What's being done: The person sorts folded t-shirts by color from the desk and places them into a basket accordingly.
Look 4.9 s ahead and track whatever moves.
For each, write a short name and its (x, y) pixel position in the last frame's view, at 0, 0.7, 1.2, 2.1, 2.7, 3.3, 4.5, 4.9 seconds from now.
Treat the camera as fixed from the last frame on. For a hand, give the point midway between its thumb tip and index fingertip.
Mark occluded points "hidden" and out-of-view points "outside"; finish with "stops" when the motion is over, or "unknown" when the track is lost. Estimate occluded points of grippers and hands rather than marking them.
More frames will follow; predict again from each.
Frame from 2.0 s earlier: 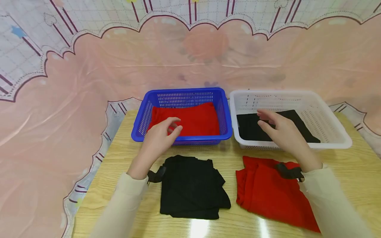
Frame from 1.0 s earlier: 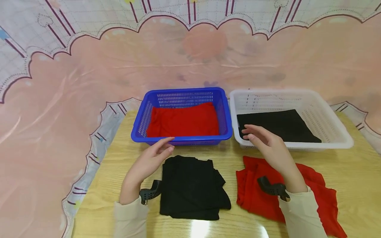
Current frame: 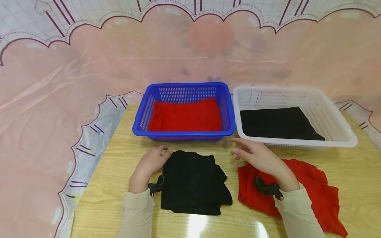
folded black t-shirt: (194, 183) (194, 183) (193, 182) (191, 187) (195, 182) (197, 180) (201, 170) (202, 170)
left hand: (166, 150) (172, 154) (173, 152) (167, 163) (172, 161) (171, 161) (182, 160) (184, 160)
right hand: (227, 146) (209, 160) (201, 163) (204, 167) (211, 162) (213, 155) (208, 158) (209, 154)

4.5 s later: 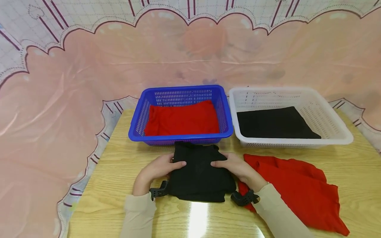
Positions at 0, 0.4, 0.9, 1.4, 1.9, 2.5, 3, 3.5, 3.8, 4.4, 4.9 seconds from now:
folded black t-shirt: (199, 173) (201, 172) (204, 173) (201, 172) (203, 174) (205, 173) (206, 163) (206, 149) (204, 144) (202, 139) (206, 127)
left hand: (181, 163) (182, 162) (184, 167) (183, 160) (179, 159) (180, 160) (179, 149) (176, 138) (174, 136) (169, 129) (172, 116)
right hand: (206, 160) (208, 156) (210, 153) (207, 157) (210, 156) (215, 155) (217, 148) (226, 140) (226, 140) (217, 143) (221, 128)

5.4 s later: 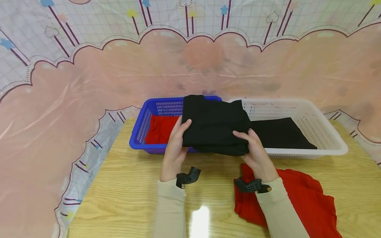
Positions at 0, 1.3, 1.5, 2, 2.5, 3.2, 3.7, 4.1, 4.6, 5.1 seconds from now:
folded black t-shirt: (215, 125) (235, 125) (236, 125) (237, 126) (240, 125) (255, 122) (267, 122) (269, 123) stops
left hand: (185, 116) (211, 123) (214, 124) (217, 129) (219, 128) (233, 125) (247, 122) (250, 124) (250, 125) (251, 128)
right hand: (231, 128) (247, 125) (249, 123) (249, 122) (254, 121) (268, 117) (282, 115) (284, 116) stops

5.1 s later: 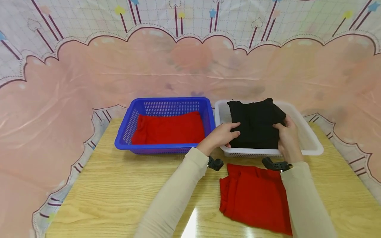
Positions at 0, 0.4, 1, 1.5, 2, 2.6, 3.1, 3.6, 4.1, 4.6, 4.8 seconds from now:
folded black t-shirt: (255, 124) (256, 126) (256, 126) (257, 126) (256, 127) (255, 130) stops
left hand: (237, 128) (238, 130) (238, 130) (238, 130) (238, 129) (238, 130) (240, 129) (240, 133) (232, 146) (220, 159) (219, 166)
right hand: (269, 117) (270, 117) (269, 117) (268, 121) (269, 122) (271, 118) (278, 115) (271, 118) (274, 137) (288, 159) (293, 162)

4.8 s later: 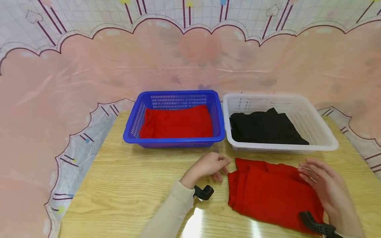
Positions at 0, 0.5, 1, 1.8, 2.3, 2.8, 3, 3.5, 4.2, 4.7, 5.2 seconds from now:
folded red t-shirt: (275, 194) (275, 194) (275, 194) (261, 192) (255, 190) (255, 191) (256, 191) (249, 189) (245, 190) (248, 193) (247, 195)
left hand: (227, 163) (224, 168) (221, 170) (214, 168) (210, 168) (211, 165) (214, 167) (217, 164) (214, 159) (214, 169) (221, 170)
right hand: (305, 161) (304, 168) (301, 172) (292, 171) (287, 169) (289, 176) (285, 177) (269, 176) (262, 176) (270, 182) (264, 183)

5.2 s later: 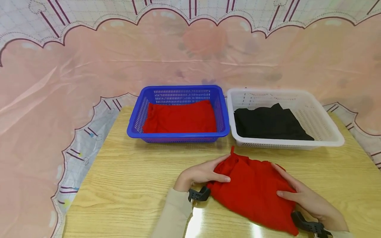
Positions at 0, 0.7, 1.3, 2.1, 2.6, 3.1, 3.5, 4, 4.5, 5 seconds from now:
folded red t-shirt: (254, 190) (255, 187) (254, 186) (250, 179) (242, 168) (231, 151) (225, 141) (215, 122) (209, 115) (200, 113)
left hand: (226, 166) (225, 164) (224, 160) (218, 151) (210, 141) (199, 127) (191, 117) (179, 106) (171, 103) (159, 100)
right hand: (269, 178) (272, 177) (273, 177) (274, 173) (267, 160) (257, 144) (252, 131) (248, 124) (234, 118) (223, 116)

